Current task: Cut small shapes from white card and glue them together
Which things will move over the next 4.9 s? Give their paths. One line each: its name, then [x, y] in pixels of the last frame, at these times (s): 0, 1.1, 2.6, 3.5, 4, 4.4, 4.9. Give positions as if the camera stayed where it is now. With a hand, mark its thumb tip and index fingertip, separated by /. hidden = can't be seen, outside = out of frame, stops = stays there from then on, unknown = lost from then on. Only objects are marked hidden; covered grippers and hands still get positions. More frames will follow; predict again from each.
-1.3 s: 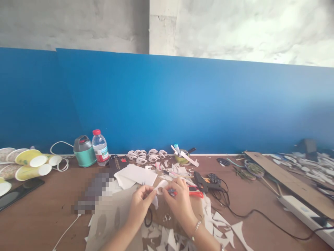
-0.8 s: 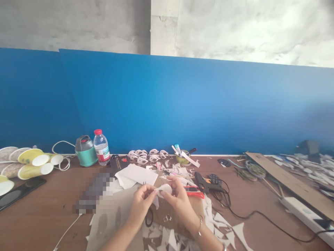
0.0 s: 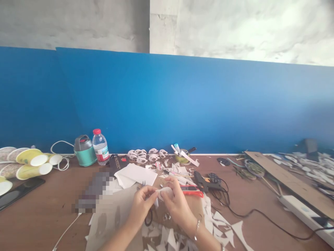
leaf-shaped white card piece: [164, 191] [162, 193] [159, 190] [153, 182] [158, 190] [158, 183] [151, 178]
white card cutout with a hole: hidden hidden hidden [168, 186] [164, 189] [172, 173] hidden
left hand: [159, 191]/[158, 192] [162, 194]/[160, 202] [159, 191]/[158, 195] [154, 186]/[154, 183] [158, 194]/[158, 195] [154, 186]/[155, 189] [147, 182]/[148, 184]
right hand: [163, 192]/[165, 181] [163, 191]/[164, 183] [160, 197]/[161, 184] [167, 194]/[169, 184] [166, 200]/[160, 187] [175, 172]/[174, 176] [172, 165]/[169, 163]

